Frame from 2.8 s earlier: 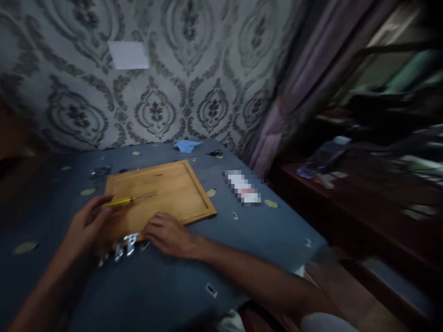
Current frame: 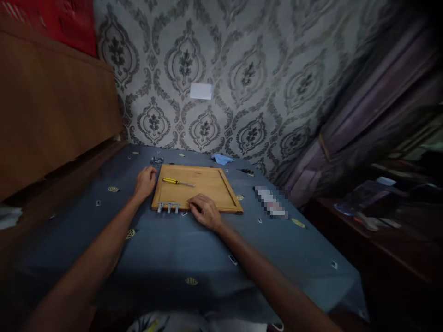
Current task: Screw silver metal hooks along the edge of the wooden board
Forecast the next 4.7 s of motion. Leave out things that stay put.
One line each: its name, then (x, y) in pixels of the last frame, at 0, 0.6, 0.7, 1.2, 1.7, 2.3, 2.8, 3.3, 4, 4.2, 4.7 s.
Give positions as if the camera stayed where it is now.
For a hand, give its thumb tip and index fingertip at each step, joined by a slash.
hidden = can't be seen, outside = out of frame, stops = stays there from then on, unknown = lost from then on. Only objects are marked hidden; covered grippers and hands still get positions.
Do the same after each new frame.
yellow-handled screwdriver: (176, 182) (176, 182) (176, 182) (176, 182) (174, 182) (197, 177) (193, 185) (190, 188) (184, 185) (183, 181) (184, 180)
left hand: (161, 172)/(158, 167) (159, 183)/(162, 185) (159, 182)/(161, 185) (166, 177)/(168, 175) (173, 182)/(173, 182) (175, 185)/(177, 187) (175, 189)/(179, 190) (176, 190)/(179, 191) (187, 183)/(185, 181) (185, 183)/(188, 174) (188, 183)/(192, 172)

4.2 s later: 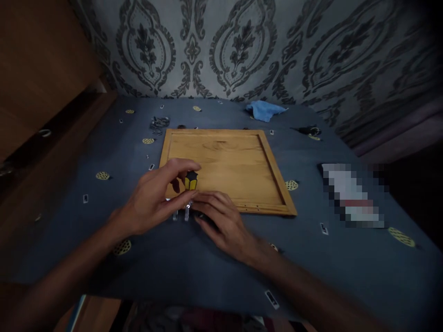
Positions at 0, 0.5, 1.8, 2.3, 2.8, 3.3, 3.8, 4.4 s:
yellow-handled screwdriver: (190, 184) (191, 182) (183, 184) (186, 190) (185, 190) (193, 192) (190, 188) (187, 184)
left hand: (194, 188)/(199, 172) (201, 188)/(208, 168) (186, 187)/(196, 166) (189, 196)/(203, 178) (190, 194)/(199, 176) (192, 196)/(211, 181) (193, 189)/(211, 175) (194, 183)/(204, 169)
right hand: (196, 217)/(186, 209) (194, 218)/(185, 216) (193, 219)/(184, 217) (193, 219)/(184, 217) stops

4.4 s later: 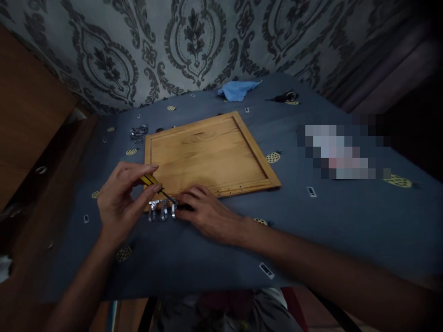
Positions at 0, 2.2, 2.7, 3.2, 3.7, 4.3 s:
left hand: (160, 182)/(159, 168) (141, 186)/(129, 171) (151, 185)/(147, 172) (154, 187)/(152, 173) (155, 184)/(161, 170) (163, 186)/(162, 175)

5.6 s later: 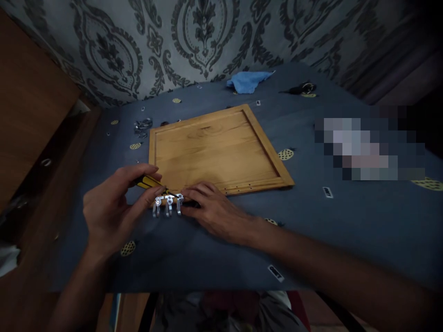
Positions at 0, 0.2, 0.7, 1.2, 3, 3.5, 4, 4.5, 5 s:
yellow-handled screwdriver: (154, 184) (155, 185) (158, 187) (162, 188) (144, 187) (160, 190) (162, 189) (147, 182) (147, 184)
left hand: (162, 186)/(157, 168) (163, 187)/(160, 171) (164, 188)/(163, 171) (165, 192)/(168, 174) (150, 190)/(137, 168) (162, 193)/(161, 175) (164, 195)/(162, 175) (151, 186)/(148, 167) (154, 185)/(152, 170)

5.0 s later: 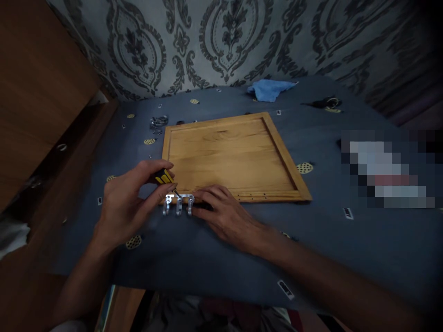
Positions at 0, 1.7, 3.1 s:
yellow-handled screwdriver: (167, 180) (143, 174) (154, 174)
left hand: (174, 182)/(174, 167) (146, 171)/(145, 149) (160, 178)/(160, 162)

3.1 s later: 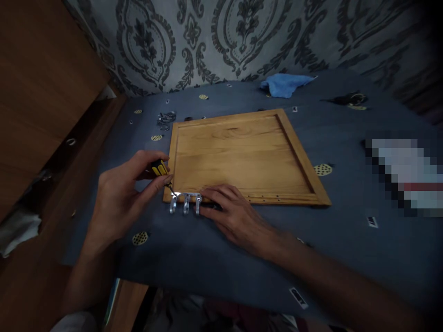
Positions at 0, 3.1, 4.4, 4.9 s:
yellow-handled screwdriver: (163, 172) (198, 147) stops
left hand: (169, 175)/(169, 159) (184, 168)/(193, 155) (161, 126)/(157, 119) (161, 129)/(158, 123)
right hand: (208, 211)/(196, 211) (215, 198)/(211, 192) (216, 187)/(200, 186) (215, 187)/(202, 189)

